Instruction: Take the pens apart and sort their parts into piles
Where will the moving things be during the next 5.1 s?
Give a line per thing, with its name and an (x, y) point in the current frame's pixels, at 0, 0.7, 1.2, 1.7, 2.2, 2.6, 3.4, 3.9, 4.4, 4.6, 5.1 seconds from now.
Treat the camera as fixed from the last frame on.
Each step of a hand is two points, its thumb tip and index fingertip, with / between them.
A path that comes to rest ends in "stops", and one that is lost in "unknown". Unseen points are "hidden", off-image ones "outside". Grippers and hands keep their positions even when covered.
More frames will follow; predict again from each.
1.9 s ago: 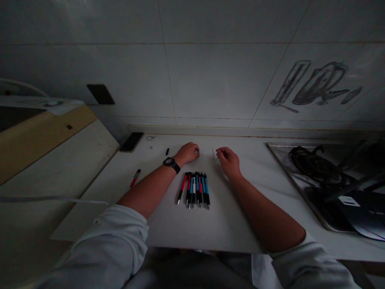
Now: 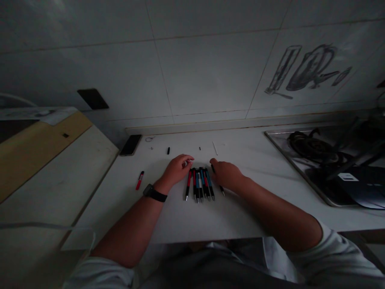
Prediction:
blue pen barrel with black clip: (214, 170) (196, 158) (198, 156) (197, 156) (193, 154) (194, 155) (194, 156) (194, 156) (194, 156) (195, 157) (190, 153)
black pen grip section: (221, 187) (209, 159) (208, 154) (206, 154) (204, 153) (205, 154) (205, 156) (206, 156) (207, 158) (209, 159) (216, 157)
left hand: (191, 163)/(194, 160) (190, 159)/(190, 157) (190, 159)/(190, 157) (189, 158)/(188, 158) (185, 155)/(185, 155) (186, 156)/(186, 155) (187, 157)/(186, 156) (187, 156)/(186, 156) (187, 157)/(187, 156) (188, 157)/(187, 156) (183, 153)/(183, 152)
right hand: (214, 172)/(211, 164) (207, 160)/(205, 158) (210, 152)/(210, 156) (210, 154)/(208, 155) (211, 152)/(210, 155) (210, 154)/(210, 159) (209, 156)/(209, 156) (208, 159)/(208, 156) (207, 160)/(207, 157) (207, 161)/(206, 158) (211, 158)/(210, 158)

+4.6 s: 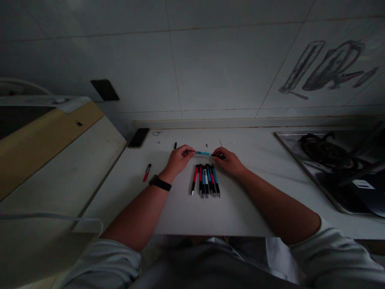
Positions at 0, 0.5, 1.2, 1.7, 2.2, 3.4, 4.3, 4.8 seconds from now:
blue pen barrel with black clip: (203, 153) (198, 149) (196, 155) (166, 147) (155, 172) (149, 173) stops
black pen grip section: (216, 156) (224, 154) (224, 156) (224, 155) (223, 156) (223, 156) (215, 156) (206, 156)
white ink refill: hidden (211, 152) (212, 154) (212, 154) (211, 155) (210, 155) (222, 143) (219, 149)
left hand: (194, 153)/(194, 152) (190, 149)/(190, 147) (192, 152)/(193, 151) (161, 140)/(160, 138) (158, 164)/(157, 164) (151, 166)/(151, 165) (202, 154)/(201, 151) (209, 159)/(209, 155)
right hand: (214, 158)/(213, 156) (218, 155)/(216, 155) (220, 156)/(218, 156) (219, 156)/(217, 156) (218, 157)/(216, 158) (217, 157)/(215, 157) (218, 149)/(219, 151) (217, 150)/(218, 152)

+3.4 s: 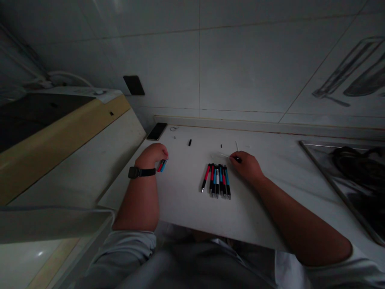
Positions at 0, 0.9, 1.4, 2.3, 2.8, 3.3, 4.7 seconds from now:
black pen grip section: (238, 159) (230, 158) (221, 157) (215, 156) (216, 156) (210, 151) (210, 152)
white ink refill: (224, 156) (252, 144) (251, 148) (248, 148) (248, 148) (257, 132) (238, 150)
left hand: (165, 159)/(166, 158) (217, 154)/(216, 150) (222, 160)/(223, 156) (220, 157)/(218, 156) (221, 157)/(218, 155) (215, 153)/(213, 151) (215, 153)/(213, 151)
right hand: (232, 158)/(230, 159) (234, 151)/(234, 152) (233, 152)/(233, 153) (233, 152)/(233, 152) (232, 152)/(232, 153) (250, 136)/(250, 132) (239, 151)/(239, 148)

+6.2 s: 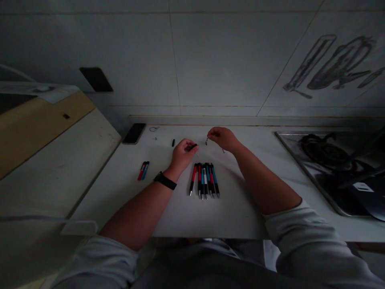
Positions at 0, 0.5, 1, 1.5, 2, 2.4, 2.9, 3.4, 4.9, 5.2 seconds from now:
right hand: (209, 138)/(208, 138) (209, 141)/(209, 141) (210, 143)/(208, 142) (210, 143)/(207, 142) (210, 141)/(208, 140) (197, 155)/(199, 153) (215, 138)/(212, 138) (241, 137)/(240, 137) (238, 143)/(235, 140) (240, 142)/(236, 139)

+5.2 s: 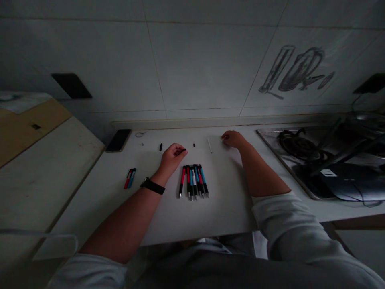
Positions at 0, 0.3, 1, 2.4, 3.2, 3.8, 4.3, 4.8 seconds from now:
black pen grip section: (180, 151) (181, 151) (182, 152) (193, 149) (191, 151) (191, 150) (191, 150) (190, 153)
silver pen tip cone: hidden hidden hidden hidden hidden (185, 151) (151, 137) (146, 143)
left hand: (187, 152)/(183, 150) (188, 153)/(184, 151) (188, 153)/(185, 151) (186, 150)/(187, 152) (185, 149)/(186, 154) (183, 148)/(185, 154) (153, 139)/(154, 138) (144, 145)/(147, 146)
right hand: (226, 142)/(222, 139) (225, 142)/(222, 139) (227, 140)/(224, 136) (197, 147)/(198, 154) (195, 150)/(196, 153) (195, 151)/(195, 151) (195, 153)/(194, 150) (193, 155)/(192, 153)

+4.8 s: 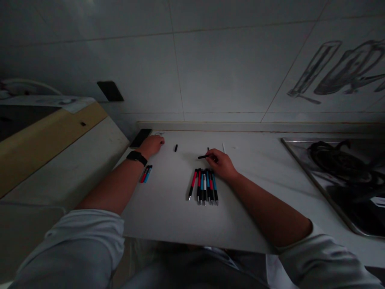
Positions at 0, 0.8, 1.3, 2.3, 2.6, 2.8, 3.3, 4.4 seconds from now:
black pen grip section: (204, 157) (203, 159) (203, 160) (203, 161) (203, 159) (203, 157) (202, 164) (176, 146)
left hand: (162, 144)/(164, 145) (161, 148)/(165, 147) (161, 147)/(165, 147) (161, 147)/(166, 146) (161, 144)/(166, 138) (178, 148)/(184, 140) (199, 168)/(209, 159) (177, 153)/(179, 146)

